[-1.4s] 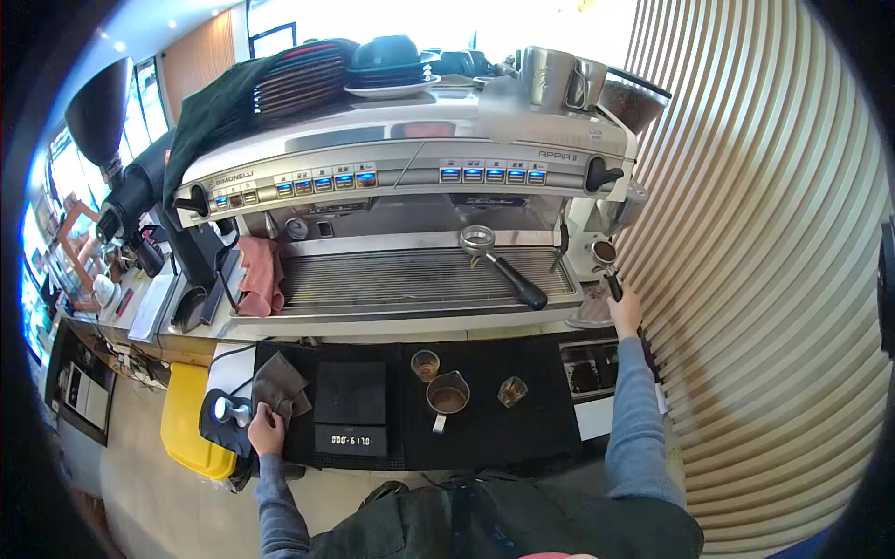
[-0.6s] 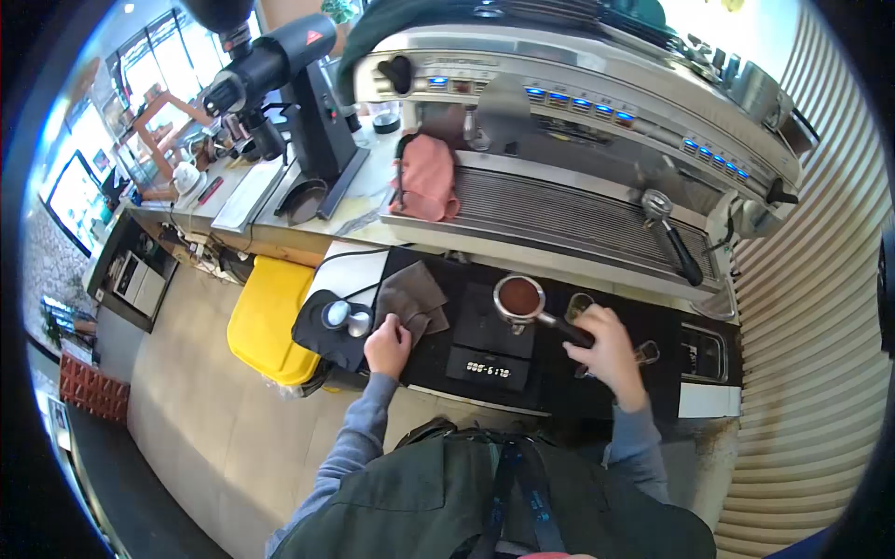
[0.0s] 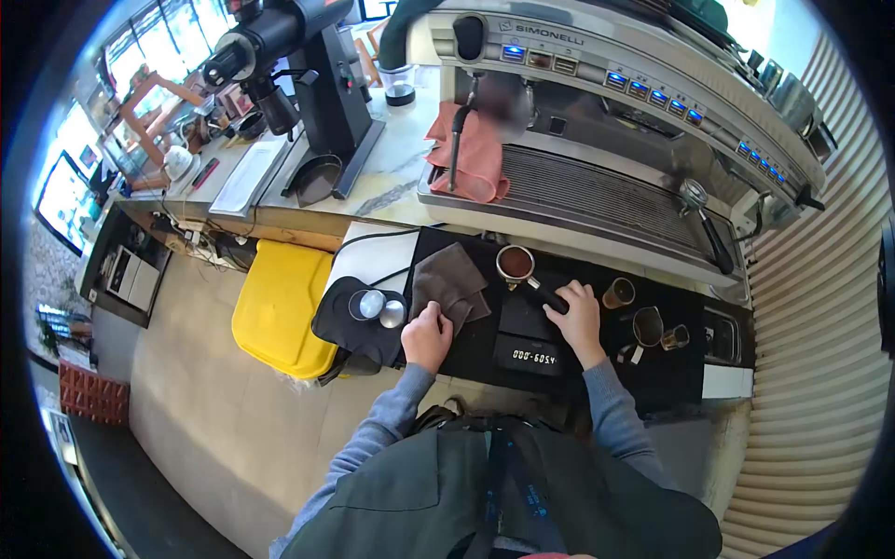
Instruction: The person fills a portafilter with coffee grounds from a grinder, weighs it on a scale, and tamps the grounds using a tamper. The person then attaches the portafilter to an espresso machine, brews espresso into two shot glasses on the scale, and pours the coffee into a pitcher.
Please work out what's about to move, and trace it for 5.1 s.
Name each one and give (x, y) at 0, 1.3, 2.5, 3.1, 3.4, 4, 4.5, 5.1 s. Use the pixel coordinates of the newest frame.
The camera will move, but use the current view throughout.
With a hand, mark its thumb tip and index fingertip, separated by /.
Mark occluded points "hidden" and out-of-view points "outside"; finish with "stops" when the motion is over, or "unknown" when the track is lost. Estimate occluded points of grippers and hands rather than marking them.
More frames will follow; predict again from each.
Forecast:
black-handled portafilter with coffee grounds: (530, 279) (530, 281) (770, 266) (755, 245) (764, 256) stops
right hand: (548, 309)/(560, 297) (551, 314)/(559, 295) (761, 285)/(768, 287) (748, 256)/(759, 256) (791, 218)/(811, 213) (778, 213)/(797, 202) (797, 226)/(802, 228) (752, 278)/(760, 274)

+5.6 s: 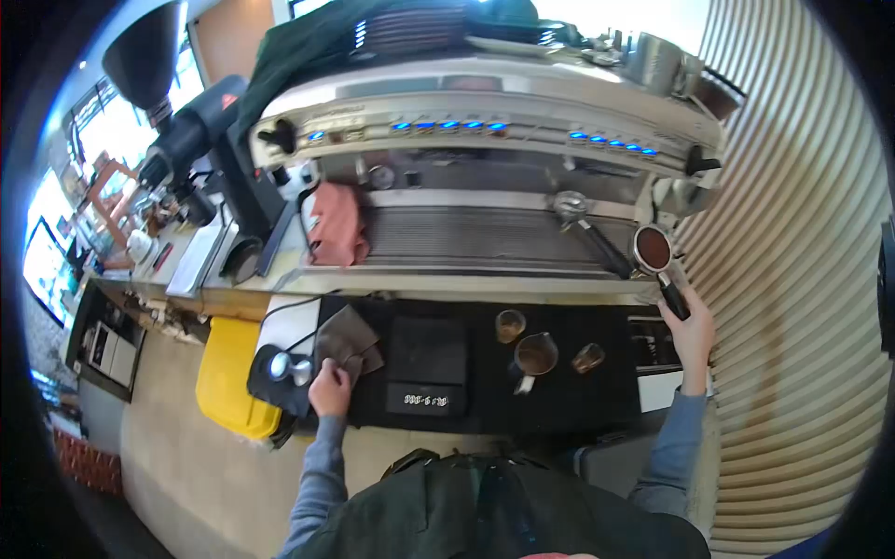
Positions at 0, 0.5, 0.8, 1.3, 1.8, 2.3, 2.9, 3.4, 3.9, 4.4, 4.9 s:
black-handled portafilter with coffee grounds: (661, 275) (420, 334) (407, 327) (400, 333) (400, 333) (415, 329) (655, 279) (686, 248) (677, 239) (682, 243) (682, 243)
right hand: (665, 306)/(677, 296) (443, 357)/(452, 343) (429, 347)/(437, 335) (424, 334)/(443, 309) (421, 328)/(438, 308) (438, 358)/(442, 337) (655, 322)/(660, 311) (683, 274)/(690, 272) (672, 258)/(684, 256) (688, 191)/(712, 174) (709, 208)/(728, 208)

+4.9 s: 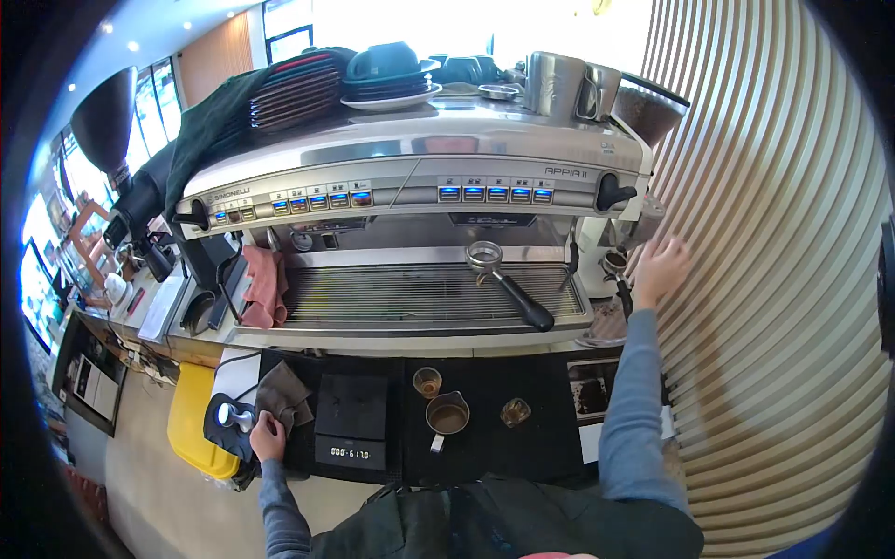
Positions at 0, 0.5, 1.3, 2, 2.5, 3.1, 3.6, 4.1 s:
black-handled portafilter with coffee grounds: (620, 282) (620, 283) (504, 392) (333, 385) (326, 389) (326, 389) (326, 388) (336, 384)
left hand: (276, 421)/(271, 422) (275, 421)/(270, 422) (275, 420)/(271, 420) (274, 419)/(270, 421) (275, 420)/(271, 418) (276, 420)/(270, 416) (277, 425)/(270, 420) (292, 499)/(295, 495)
right hand: (649, 239)/(672, 235) (619, 310)/(632, 298) (532, 422)/(544, 408) (356, 410)/(362, 399) (365, 398)/(374, 373) (437, 470)/(463, 443) (334, 412)/(332, 390) (345, 408)/(352, 392)

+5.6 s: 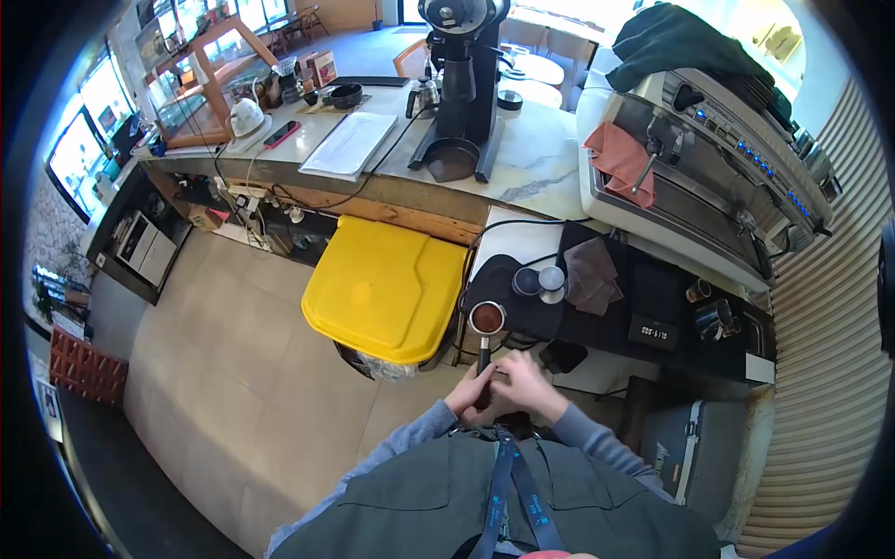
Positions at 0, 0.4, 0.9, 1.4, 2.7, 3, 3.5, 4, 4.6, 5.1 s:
round black coffee distributor: (526, 282) (523, 282) (491, 307) (486, 310) (488, 304) (514, 274) stops
silver metal tamper: (552, 285) (552, 285) (552, 285) (552, 285) (552, 285) (552, 285) (551, 286) (488, 309) stops
left hand: (493, 366)/(494, 370) (480, 362)/(473, 368) (482, 363)/(473, 373) (482, 362)/(473, 373) (481, 361)/(473, 374) (481, 361)/(473, 375) (479, 362)/(471, 375) (478, 361)/(468, 375) (476, 361)/(464, 370) (472, 362)/(462, 367)
right hand: (494, 386)/(498, 367) (534, 297)/(521, 269) (506, 326)/(484, 295) (486, 329)/(481, 300) (482, 320)/(487, 292) (504, 286)/(510, 261) (547, 267)/(546, 277) (488, 281)/(488, 296) (483, 283)/(480, 299) (483, 282)/(479, 296)

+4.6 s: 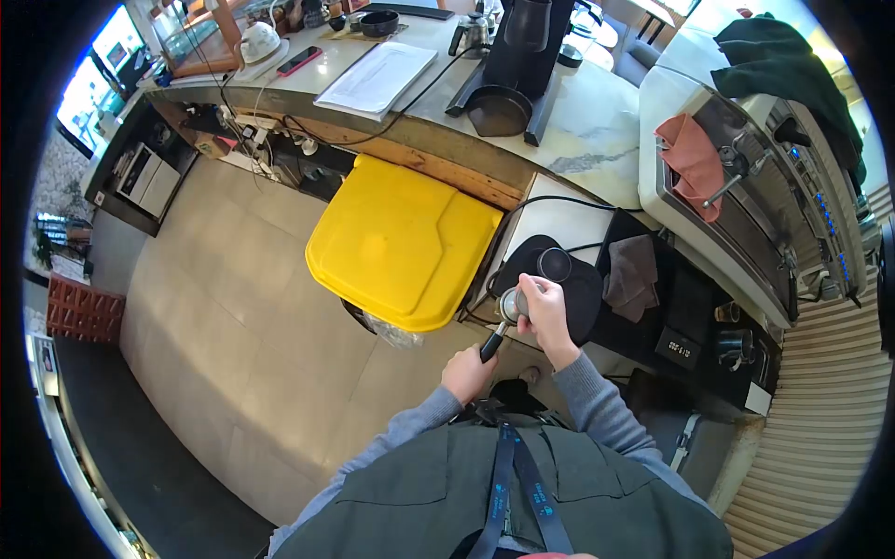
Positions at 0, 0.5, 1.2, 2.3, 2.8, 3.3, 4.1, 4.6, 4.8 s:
black-handled portafilter with coffee grounds: (502, 327) (501, 327) (502, 321) (730, 332) (701, 308) (704, 303) (706, 309) (711, 315) (711, 322)
silver metal tamper: (517, 303) (515, 299) (591, 290) stops
left hand: (497, 353)/(482, 357) (492, 353)/(480, 354) (495, 352)/(478, 362) (725, 364)/(723, 358) (702, 343)/(697, 340) (701, 339)/(699, 335) (700, 344)/(695, 340) (705, 349)/(700, 347) (705, 355)/(699, 350)
right hand: (524, 274)/(516, 291) (523, 272)/(515, 286) (608, 255)/(596, 269) (820, 243)/(841, 234) (804, 225)/(826, 214) (810, 238)/(828, 220) (826, 257)/(838, 247) (822, 265)/(837, 245) (823, 269)/(839, 247)

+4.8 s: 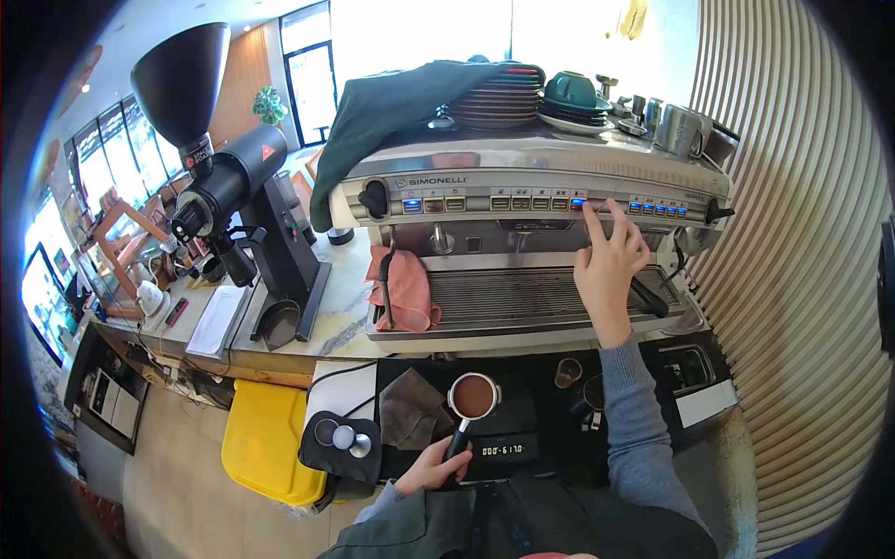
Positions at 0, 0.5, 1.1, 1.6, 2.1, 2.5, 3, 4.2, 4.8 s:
black-handled portafilter with coffee grounds: (466, 421) (456, 418) (461, 404) (509, 373) (522, 343) (535, 277) (512, 254) (526, 252) (542, 254)
left hand: (470, 456)/(470, 452) (461, 452)/(463, 449) (467, 437)/(469, 435) (518, 409)/(519, 399) (483, 434)/(495, 406) (429, 450)/(442, 443) (400, 451)/(409, 443) (503, 365)/(503, 352) (566, 320)/(558, 313)
right hand: (593, 253)/(589, 208) (577, 246)/(578, 207) (538, 370)/(540, 363) (496, 431)/(508, 386) (522, 405)/(513, 385) (539, 314)/(533, 307) (499, 273)/(501, 271) (515, 268)/(518, 272) (537, 282)/(539, 279)

